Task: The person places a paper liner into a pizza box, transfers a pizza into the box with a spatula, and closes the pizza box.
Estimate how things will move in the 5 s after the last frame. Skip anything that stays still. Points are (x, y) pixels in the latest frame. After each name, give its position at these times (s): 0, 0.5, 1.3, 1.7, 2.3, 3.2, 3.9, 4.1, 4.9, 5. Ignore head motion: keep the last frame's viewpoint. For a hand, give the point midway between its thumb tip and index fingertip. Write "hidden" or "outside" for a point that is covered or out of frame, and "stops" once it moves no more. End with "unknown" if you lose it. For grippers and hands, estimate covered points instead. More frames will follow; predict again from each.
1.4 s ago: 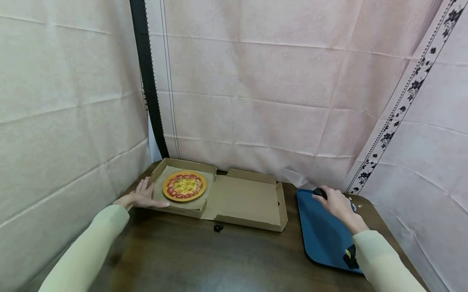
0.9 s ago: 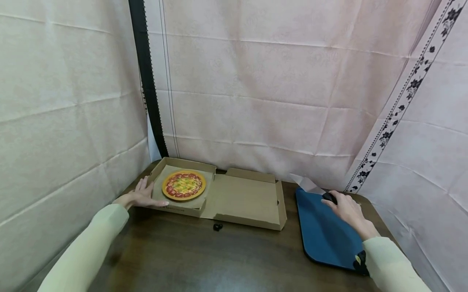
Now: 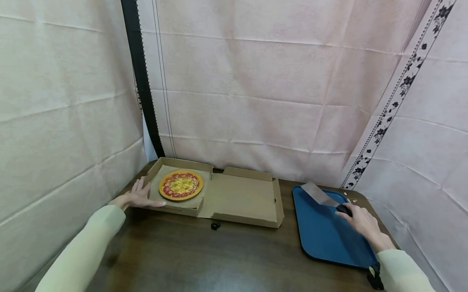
metal spatula with black handle: (336, 205) (342, 212) (347, 217) (343, 215) (343, 216) (344, 217) (330, 210) stops
right hand: (336, 209) (346, 217) (352, 222) (352, 223) (354, 223) (355, 225) (344, 209) (328, 201) (276, 207) (276, 207)

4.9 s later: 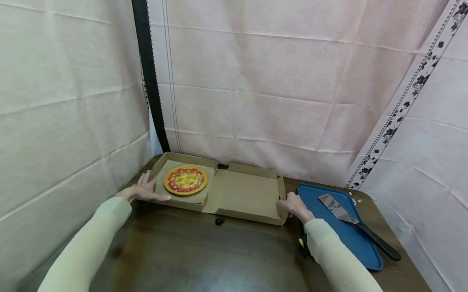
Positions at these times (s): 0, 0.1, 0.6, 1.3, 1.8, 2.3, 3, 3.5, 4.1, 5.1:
cardboard pizza box: (214, 190) (214, 190) (214, 190) (214, 189) (214, 188) (214, 186) (217, 184) (221, 183) (223, 183) (227, 184)
left hand: (160, 186) (161, 186) (160, 186) (160, 185) (155, 184) (157, 187) (163, 193) (173, 201) (184, 209) (200, 225)
right hand: (280, 205) (280, 205) (281, 200) (283, 187) (284, 181) (278, 164) (269, 145) (260, 137) (256, 129) (251, 131)

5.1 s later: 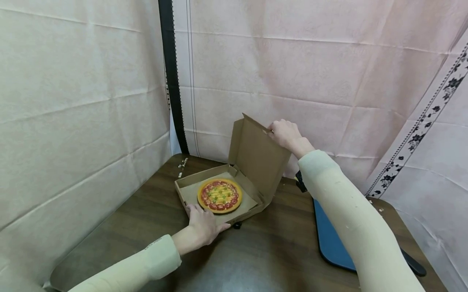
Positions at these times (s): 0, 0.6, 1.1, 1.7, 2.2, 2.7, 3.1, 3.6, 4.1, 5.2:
cardboard pizza box: (242, 184) (242, 186) (241, 185) (242, 184) (241, 185) (243, 184) (246, 185) (250, 186) stops
left hand: (214, 222) (216, 206) (186, 184) (188, 189) (191, 196) (199, 203) (206, 207) (216, 217) (220, 219) (232, 120)
right hand: (267, 133) (265, 134) (264, 134) (261, 135) (258, 134) (258, 132) (263, 132) (268, 132) (273, 133) (272, 136)

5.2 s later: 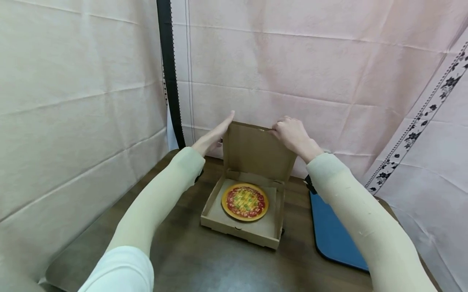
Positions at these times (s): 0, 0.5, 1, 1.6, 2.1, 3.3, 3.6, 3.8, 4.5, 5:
cardboard pizza box: (249, 183) (250, 185) (251, 185) (250, 186) (250, 189) (254, 185) (255, 186) (255, 187) (254, 191) (254, 194)
left hand: (230, 117) (235, 124) (234, 122) (235, 130) (233, 142) (238, 142) (237, 144) (236, 144) (234, 157) (232, 169)
right hand: (270, 134) (284, 126) (288, 132) (287, 140) (285, 152) (288, 153) (289, 155) (290, 158) (287, 169) (285, 178)

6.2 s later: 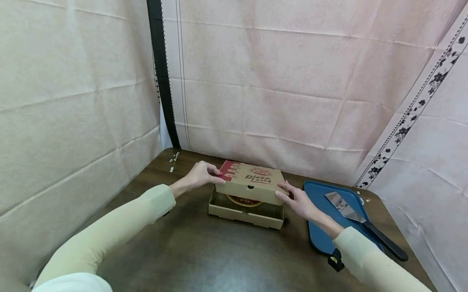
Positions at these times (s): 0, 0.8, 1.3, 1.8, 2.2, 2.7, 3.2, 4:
left hand: (222, 179) (221, 187) (220, 193) (229, 172) (240, 168) (238, 176) (239, 178) unknown
right hand: (276, 189) (273, 198) (272, 201) (271, 179) (264, 170) (262, 180) (261, 182) unknown

